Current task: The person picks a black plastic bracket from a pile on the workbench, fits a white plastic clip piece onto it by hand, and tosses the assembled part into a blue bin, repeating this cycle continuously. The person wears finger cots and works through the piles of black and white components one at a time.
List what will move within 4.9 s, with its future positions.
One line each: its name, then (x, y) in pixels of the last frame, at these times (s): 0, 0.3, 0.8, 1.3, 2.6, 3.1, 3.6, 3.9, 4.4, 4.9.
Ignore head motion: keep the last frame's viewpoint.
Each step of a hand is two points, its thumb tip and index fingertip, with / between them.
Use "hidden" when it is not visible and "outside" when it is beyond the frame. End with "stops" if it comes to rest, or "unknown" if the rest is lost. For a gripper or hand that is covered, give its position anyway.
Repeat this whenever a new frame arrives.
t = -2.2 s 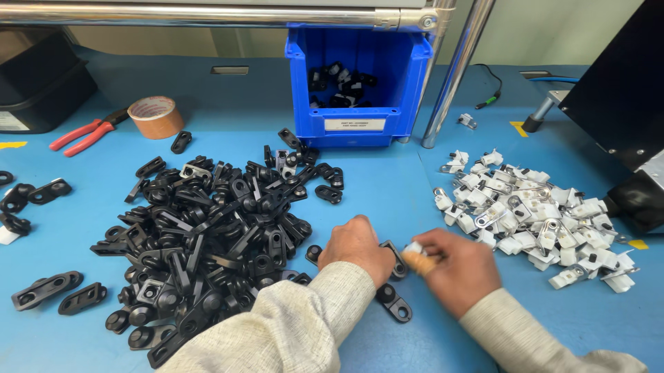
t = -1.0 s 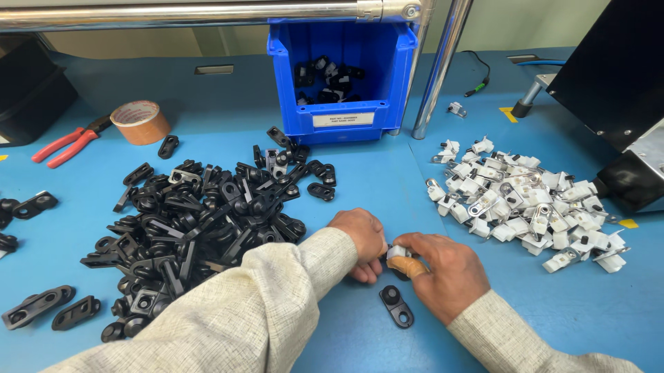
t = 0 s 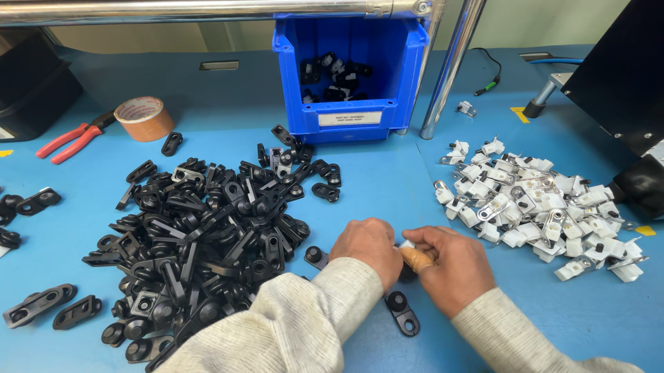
black plastic bracket: (407, 271) (407, 259) (404, 251) (398, 251) (396, 256) (389, 248) (410, 241) (401, 257) (408, 253) (402, 238)
white plastic clip: (407, 246) (412, 238) (415, 241) (398, 248) (393, 246) (395, 250) (408, 243) (403, 262) (409, 255) (402, 242)
left hand: (387, 249)/(390, 251) (398, 255)/(387, 235) (403, 260)/(406, 229) (397, 266)/(399, 230) (394, 264)/(390, 242) (402, 266)/(398, 246) (410, 247)/(404, 245) (416, 271)/(401, 259) (415, 263)/(400, 259) (404, 249)/(398, 251)
right hand: (414, 258)/(409, 235) (415, 248)/(410, 224) (424, 249)/(420, 236) (417, 253)/(411, 249) (414, 266)/(404, 256) (416, 256)/(408, 247) (434, 241)/(422, 244) (422, 246)/(417, 245) (439, 236)/(419, 242) (415, 249)/(407, 249)

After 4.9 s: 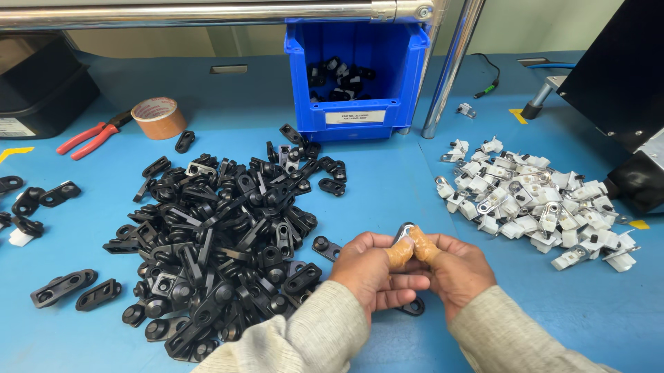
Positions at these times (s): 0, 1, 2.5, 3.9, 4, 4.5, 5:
black plastic bracket: (405, 232) (398, 234) (401, 235) (385, 231) (382, 239) hidden hidden
white plastic clip: (405, 235) (398, 235) (400, 239) (395, 227) (388, 234) hidden hidden
black plastic bracket: (412, 305) (412, 305) (412, 305) (412, 305) (412, 305) (412, 305) (402, 287)
left hand: (407, 241)/(401, 244) (392, 245)/(395, 245) (406, 242)/(394, 245) (391, 242)/(385, 226) (383, 252)/(378, 236) (356, 262)/(351, 254) (376, 298)/(370, 285)
right hand: (418, 243)/(410, 244) (425, 236)/(411, 242) (422, 227)/(416, 231) (413, 240)/(407, 223) (409, 248)/(402, 234) (414, 183)/(409, 177) (404, 306)/(405, 272)

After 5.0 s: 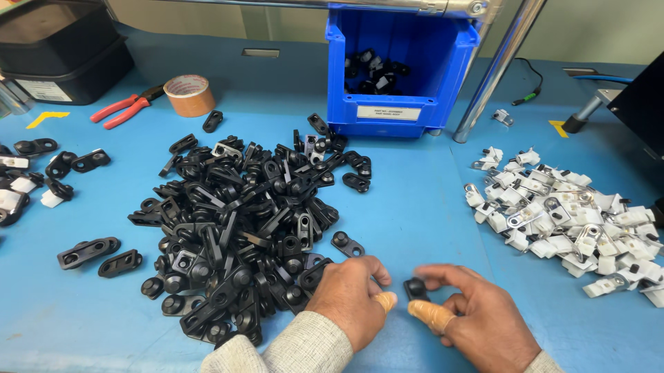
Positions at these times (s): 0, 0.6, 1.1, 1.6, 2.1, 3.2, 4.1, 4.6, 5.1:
black plastic bracket: (418, 293) (408, 290) (400, 300) (399, 289) (399, 292) (414, 283) (411, 268) (409, 261) (411, 259)
white plastic clip: hidden hidden hidden (440, 229) (428, 231) (439, 254) (421, 261) (417, 261) (413, 248)
left hand: (391, 301)/(385, 287) (403, 268)/(397, 263) (403, 290)/(401, 277) (397, 280)/(391, 277) (388, 291)/(383, 275) (405, 269)/(394, 274) (402, 264)/(404, 271) (400, 263)/(397, 261) (418, 271)/(400, 277)
right hand: (417, 312)/(421, 277) (423, 300)/(407, 270) (474, 189)/(472, 176) (451, 223)/(441, 213) (427, 243)/(420, 218) (438, 264)/(445, 242) (438, 280)/(427, 253) (418, 268)/(415, 247) (440, 268)/(412, 240)

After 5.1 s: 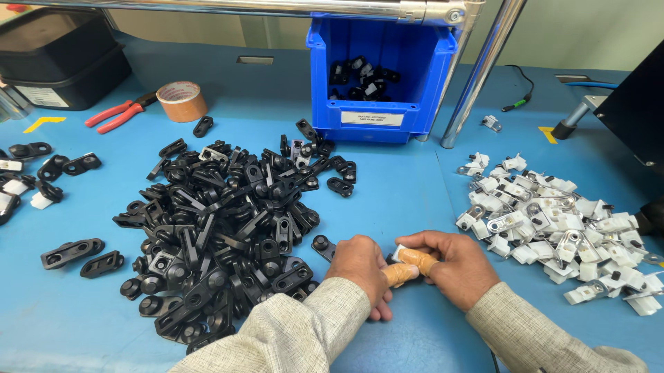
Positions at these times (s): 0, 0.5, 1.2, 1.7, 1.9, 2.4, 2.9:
black plastic bracket: (394, 263) (402, 275) (396, 264) (398, 266) (398, 271) (397, 272) (393, 254)
left hand: (401, 275)/(384, 282) (383, 260)/(388, 270) (417, 271)/(380, 265) (395, 273)/(377, 274) (398, 268)/(383, 280) (390, 262)/(383, 270) (398, 270)/(393, 249)
right hand: (427, 273)/(400, 245) (416, 263)/(404, 242) (414, 266)/(401, 241) (409, 266)/(400, 244) (404, 262)/(399, 245) (400, 258)/(400, 239) (412, 263)/(404, 234)

